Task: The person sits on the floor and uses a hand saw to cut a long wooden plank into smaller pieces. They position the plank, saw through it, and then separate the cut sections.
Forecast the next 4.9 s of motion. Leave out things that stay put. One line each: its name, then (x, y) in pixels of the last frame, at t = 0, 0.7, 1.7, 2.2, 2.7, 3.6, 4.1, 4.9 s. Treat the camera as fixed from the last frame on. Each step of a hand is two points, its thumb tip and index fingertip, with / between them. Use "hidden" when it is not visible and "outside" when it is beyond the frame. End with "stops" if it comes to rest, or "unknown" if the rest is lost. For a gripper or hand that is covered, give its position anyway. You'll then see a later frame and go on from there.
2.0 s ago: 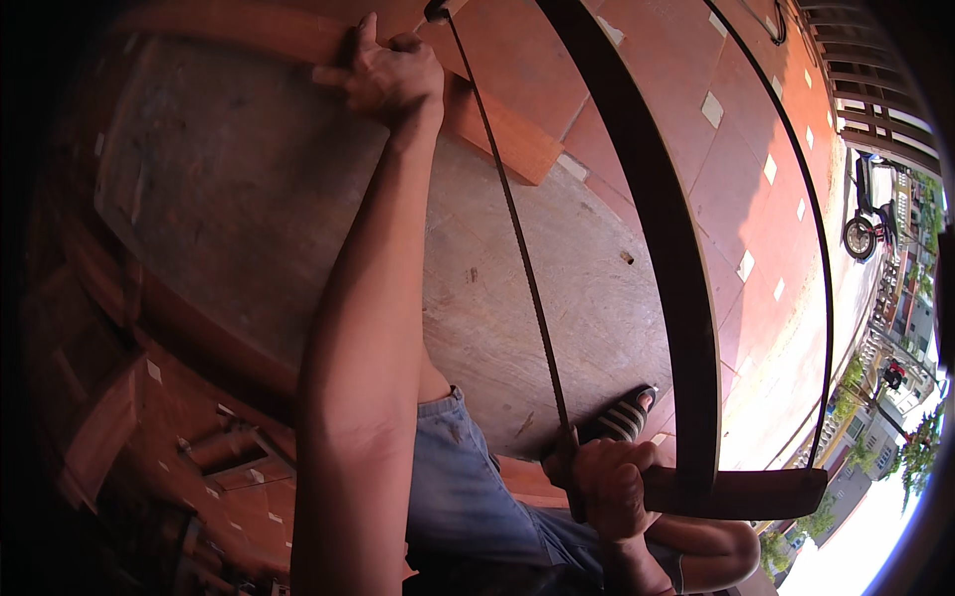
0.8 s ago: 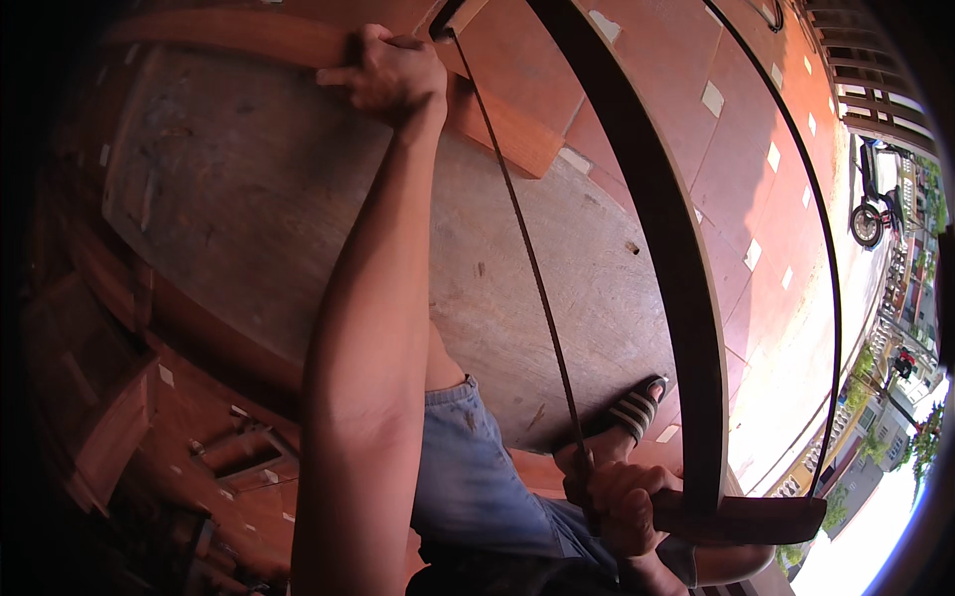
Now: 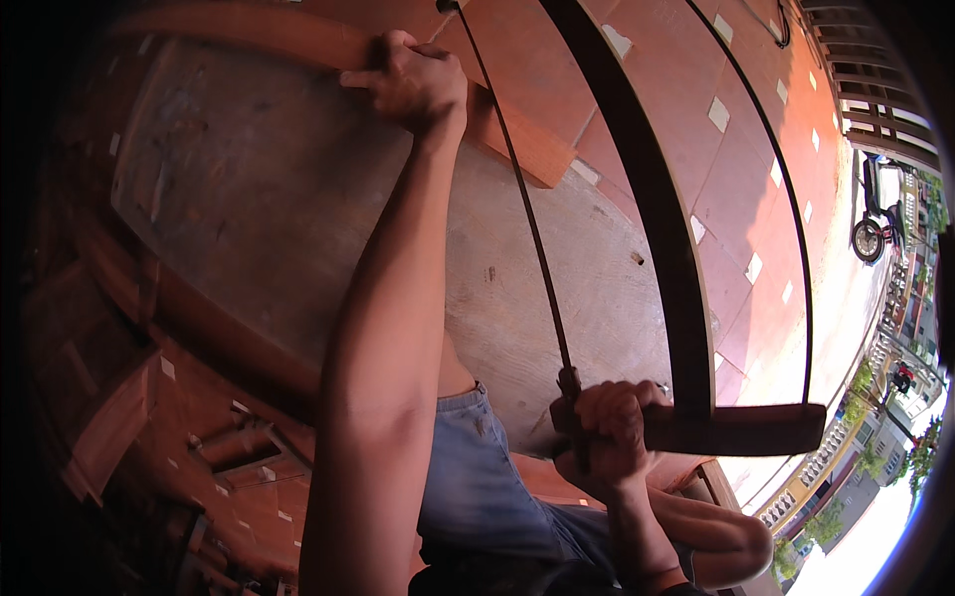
wooden frame saw: (657, 186) (673, 233) (624, 119) (630, 154) (660, 229) (639, 147) (666, 214) (793, 92)
right hand: (623, 387)/(618, 407) (653, 477)/(639, 496) (569, 185)/(570, 226) (597, 282)/(595, 319) (637, 466)/(626, 485) (573, 227)/(573, 269) (622, 436)/(617, 446) (874, 269)/(872, 310)

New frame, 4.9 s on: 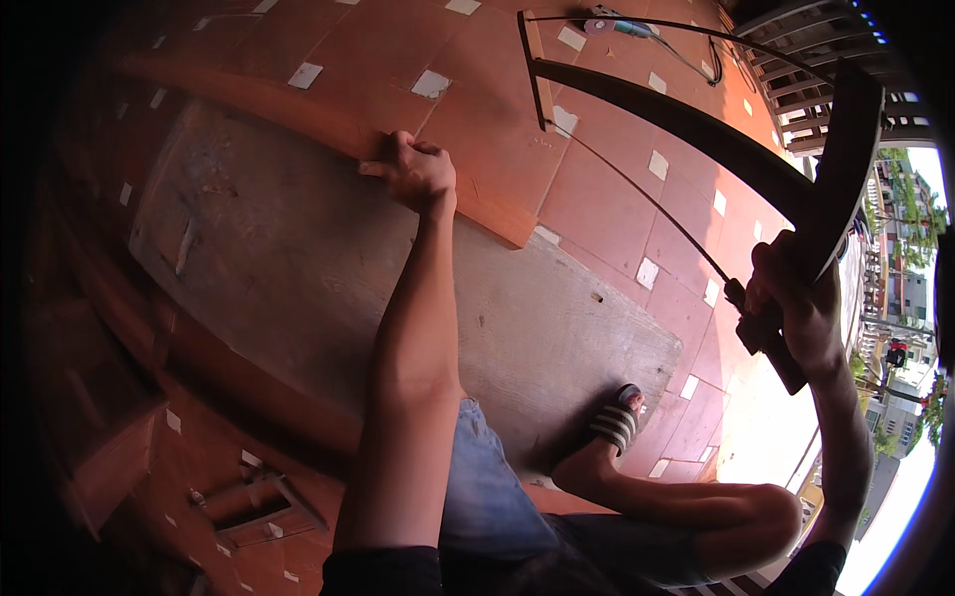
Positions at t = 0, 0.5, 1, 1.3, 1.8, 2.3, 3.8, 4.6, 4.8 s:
wooden frame saw: (709, 137) (629, 173) (616, 145) (616, 156) stops
long reddish wooden plank: (328, 127) (326, 131) (292, 133) (290, 132) (317, 149) (353, 190) (296, 376) (348, 318) (348, 312)
left hand: (416, 147)/(406, 142) (420, 155)/(374, 135) (413, 161)/(362, 145) (411, 148)/(361, 144) (358, 159)/(331, 184) (339, 182)/(376, 167) (245, 535)/(231, 490) (290, 493)/(301, 473) (285, 493)/(296, 472)
right hand: (752, 251)/(761, 279) (624, 272)/(636, 265) (579, 228)/(587, 227) (479, 237)/(489, 206) (591, 309)/(597, 277) (708, 373)/(708, 362) (522, 91)/(502, 74) (500, 98)/(492, 94) (498, 89)/(493, 85)

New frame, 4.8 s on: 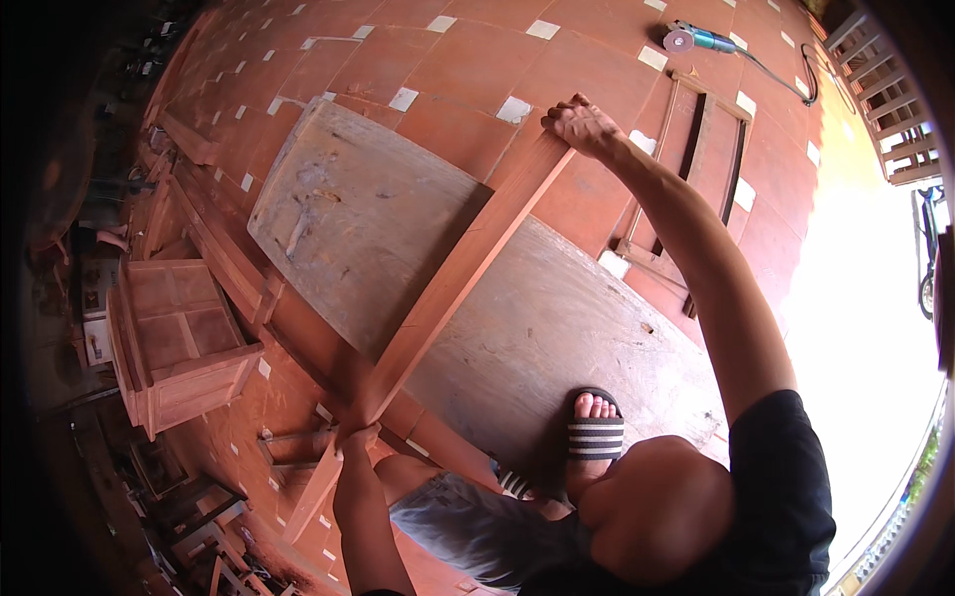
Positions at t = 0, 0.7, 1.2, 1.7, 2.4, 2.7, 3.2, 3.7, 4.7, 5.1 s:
long reddish wooden plank: (436, 305) (431, 276) (413, 320) (413, 320) (413, 320) (413, 320) (413, 320) (413, 320) (474, 240) (476, 239)
left hand: (342, 446)/(358, 432) (251, 372)/(255, 379) (376, 230)/(449, 200) (464, 211)/(505, 204) (464, 263)/(484, 253) (435, 236)/(431, 223) (483, 260)/(485, 241) (507, 231)/(506, 220) (531, 148)/(504, 106) (531, 143)/(497, 122)
right hand: (566, 113)/(562, 110) (546, 118)/(539, 85) (633, 184)/(551, 161) (671, 214)/(566, 162) (620, 233)/(491, 160) (618, 207)/(471, 148) (624, 182)/(477, 160) (642, 182)/(515, 170) (677, 282)/(678, 268) (693, 283)/(692, 262)

